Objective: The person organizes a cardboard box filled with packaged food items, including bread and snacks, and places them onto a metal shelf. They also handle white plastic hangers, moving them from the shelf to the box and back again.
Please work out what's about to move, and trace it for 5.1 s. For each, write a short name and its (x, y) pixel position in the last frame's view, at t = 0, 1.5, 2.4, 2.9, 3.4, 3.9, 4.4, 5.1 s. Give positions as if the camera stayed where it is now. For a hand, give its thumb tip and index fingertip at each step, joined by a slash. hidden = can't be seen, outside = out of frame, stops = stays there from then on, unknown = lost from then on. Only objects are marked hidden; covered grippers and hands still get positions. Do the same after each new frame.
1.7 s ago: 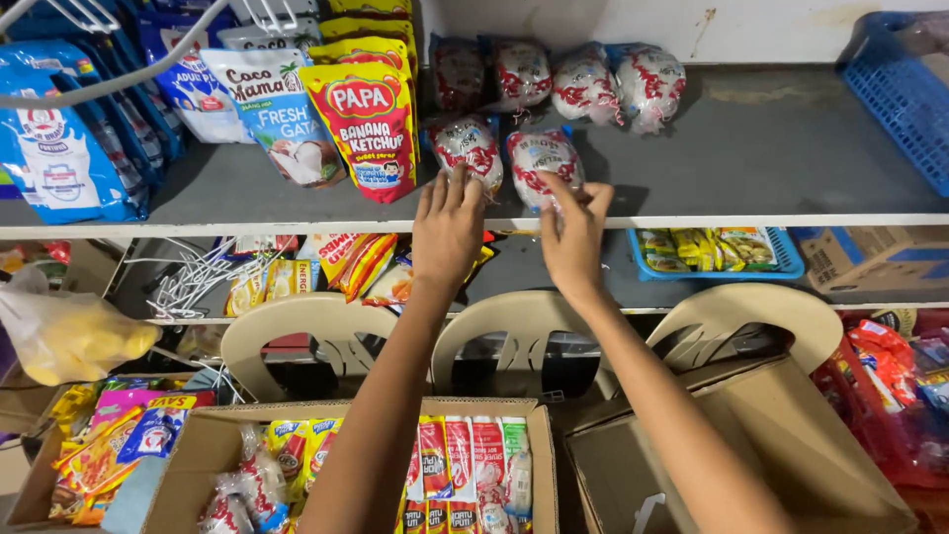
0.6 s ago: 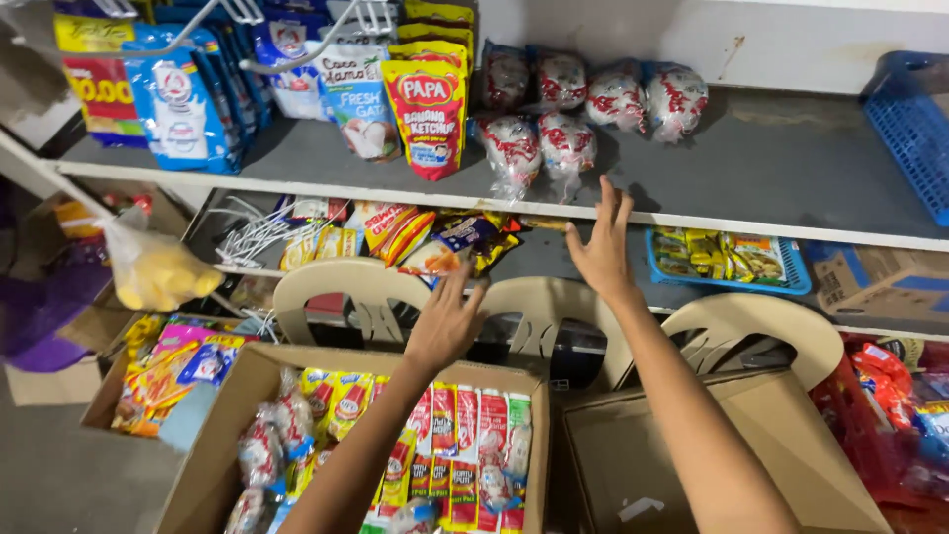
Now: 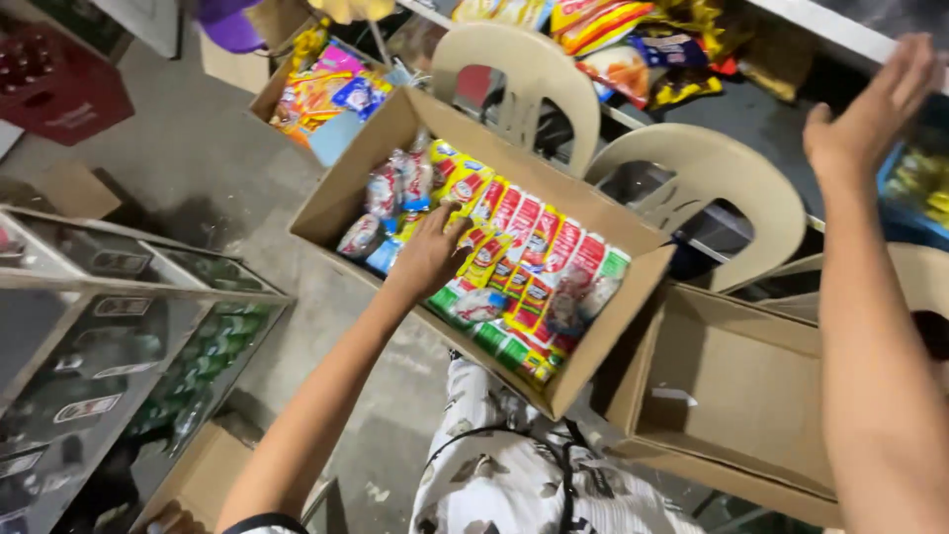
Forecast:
red and white plastic packet: (417, 178) (417, 178) (440, 215) (563, 287) (725, 314) (820, 309) (812, 318) (882, 252)
red and white plastic packet: (384, 190) (361, 205) (382, 204) (511, 240) (684, 264) (731, 241) (823, 218) (732, 210)
left hand: (464, 255)/(466, 226) (386, 219)/(397, 229) (388, 235)/(390, 245) (499, 267)/(499, 276) (659, 264)/(723, 284) (796, 310)/(790, 256) (765, 294)/(814, 266) (758, 264)/(786, 228)
right hand: (823, 120)/(887, 58) (396, 208)/(395, 211) (449, 224)/(455, 201) (582, 315)/(593, 302) (739, 410)/(759, 389) (808, 401)/(843, 379) (811, 414)/(795, 445) (826, 368)/(842, 372)

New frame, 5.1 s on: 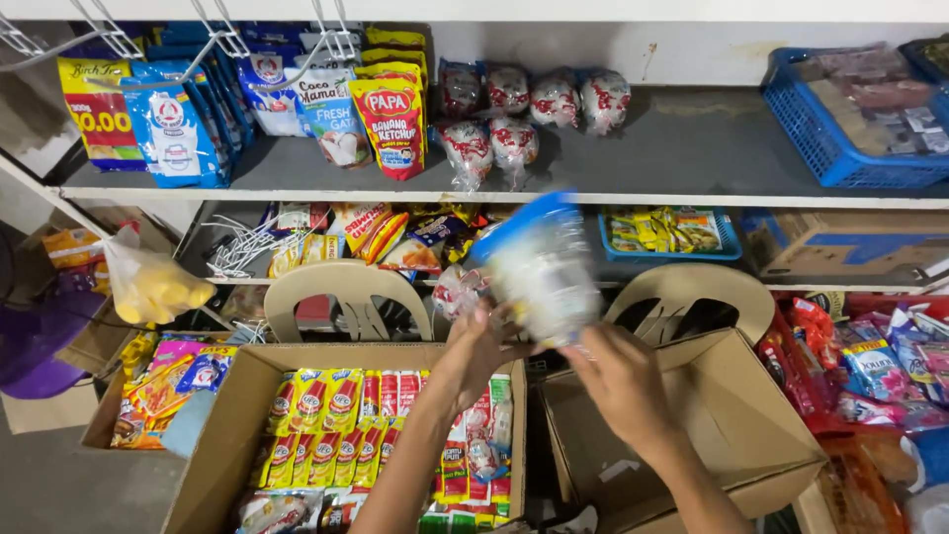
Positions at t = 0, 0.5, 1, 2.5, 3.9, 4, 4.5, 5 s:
red and white plastic packet: (541, 274) (505, 306) (546, 345) (521, 434) (624, 253) (623, 201) (579, 159) (591, 162)
red and white plastic packet: (458, 292) (454, 268) (497, 269) (530, 313) (488, 271) (485, 250) (526, 214) (634, 157)
left hand: (485, 314)/(507, 287) (494, 329)/(479, 285) (500, 345)/(508, 314) (506, 366)/(529, 369) (472, 323)/(477, 302) (487, 302)/(488, 281) (533, 266)/(531, 248) (635, 218)/(619, 195)
right hand: (571, 353)/(580, 349) (554, 375)/(546, 404) (619, 460)/(611, 491) (563, 460)/(539, 475) (636, 300)/(636, 297) (626, 251)/(631, 247) (580, 196)/(586, 180) (647, 186)/(666, 160)

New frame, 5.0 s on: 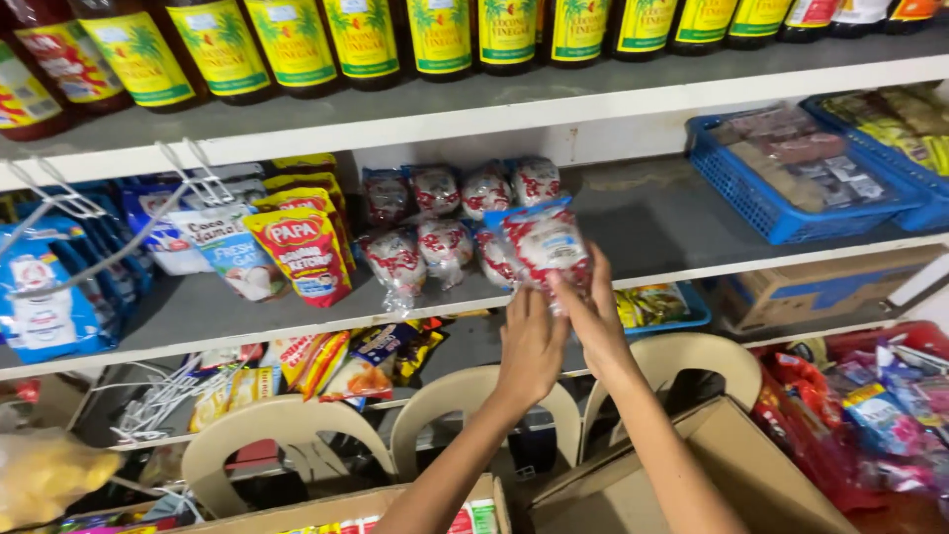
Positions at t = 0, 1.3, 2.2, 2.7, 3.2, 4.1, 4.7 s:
red and white plastic packet: (501, 258) (496, 219) (438, 243) stops
red and white plastic packet: (546, 245) (551, 210) (504, 231) stops
left hand: (560, 311)/(540, 287) (522, 271)/(510, 234) (373, 501)/(369, 468) outside outside outside outside
right hand: (565, 275)/(580, 242) (553, 233)/(586, 218) (561, 236)/(571, 220) (592, 268)/(595, 262) outside outside outside

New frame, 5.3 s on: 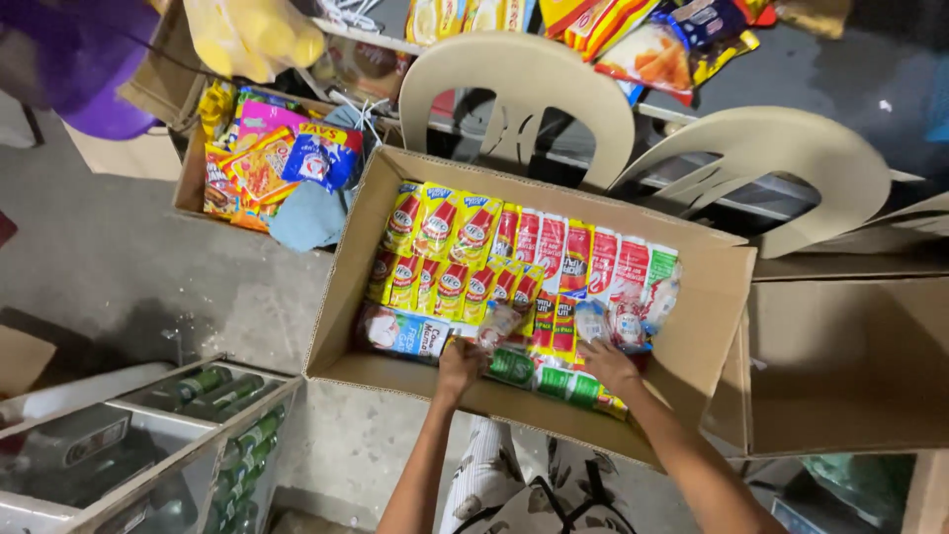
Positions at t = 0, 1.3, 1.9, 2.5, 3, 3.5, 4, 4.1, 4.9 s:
red and white plastic packet: (498, 323) outside outside outside outside stops
red and white plastic packet: (592, 322) outside outside outside outside outside stops
red and white plastic packet: (629, 325) (629, 325) (629, 325) (629, 325) (629, 325) (629, 325) (629, 325) (641, 349) (599, 370)
left hand: (480, 349)/(483, 350) (865, 285)/(866, 282) outside outside outside outside (714, 335)/(695, 332) (656, 357)/(641, 356) (638, 300)/(639, 287)
right hand: (598, 363)/(589, 352) outside outside outside outside outside (709, 345)/(702, 332) (676, 353)/(671, 341) (624, 322)/(621, 313)

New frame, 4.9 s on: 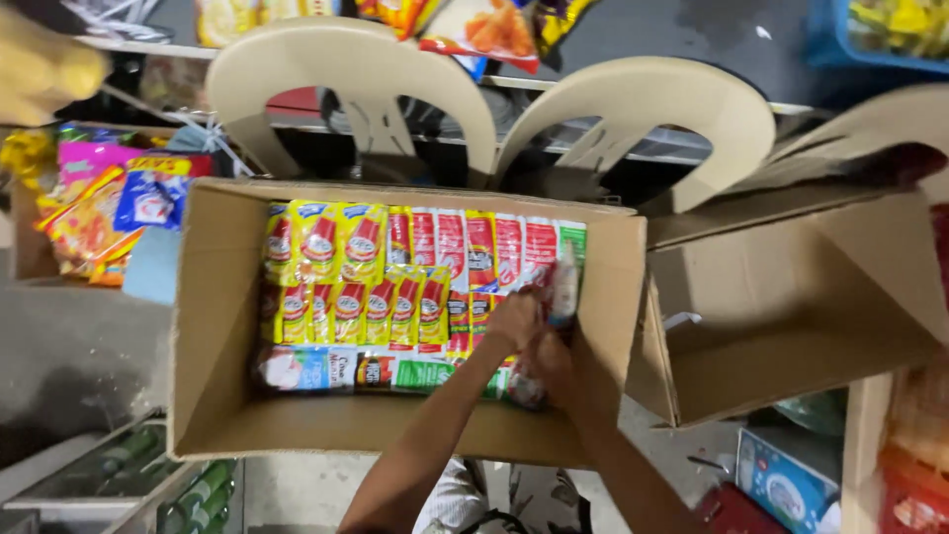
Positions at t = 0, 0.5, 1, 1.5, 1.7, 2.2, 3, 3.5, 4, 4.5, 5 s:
red and white plastic packet: (528, 383) (526, 359) (555, 352) (616, 377) (644, 374) (947, 336) outside outside outside stops
red and white plastic packet: (560, 289) (537, 290) (492, 285) (498, 289) (502, 299) (711, 300) outside outside outside outside outside
left hand: (536, 320)/(537, 303) (535, 264)/(544, 250) (470, 271)/(470, 266) (505, 327)/(498, 317) (513, 334)/(508, 324) (758, 373)/(746, 346) outside unknown
right hand: (537, 336)/(533, 324) (516, 366)/(514, 369) (572, 392)/(567, 368) (663, 403)/(657, 387) (702, 403)/(699, 391) outside outside outside outside outside outside

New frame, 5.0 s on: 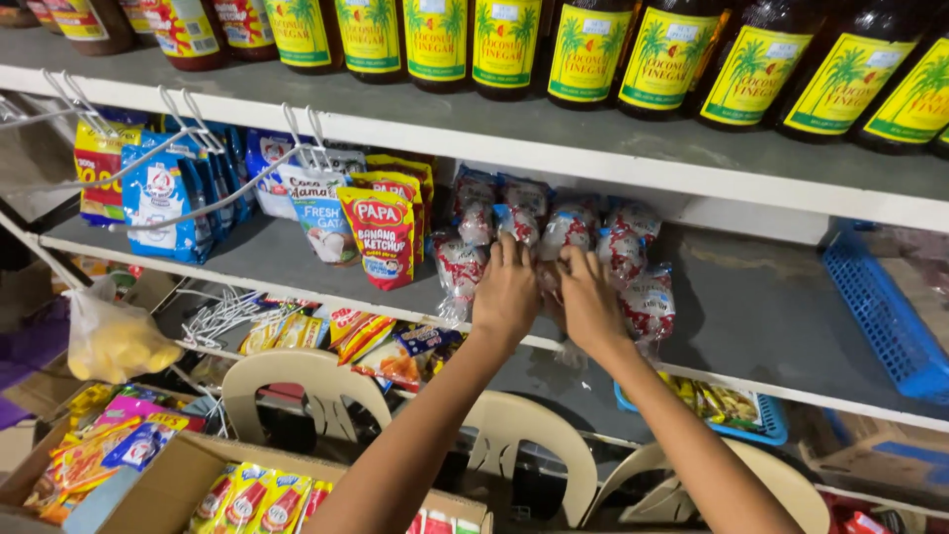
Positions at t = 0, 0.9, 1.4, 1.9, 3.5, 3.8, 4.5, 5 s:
Coco Mama coconut cream pouch: outside outside outside outside hidden hidden (381, 415) (343, 300)
left hand: (529, 286)/(519, 255) (593, 364)/(593, 328) (554, 420)/(563, 369) outside unknown
right hand: (556, 296)/(554, 276) (636, 326)/(645, 296) (673, 348)/(697, 324) (552, 476)/(562, 453) unknown

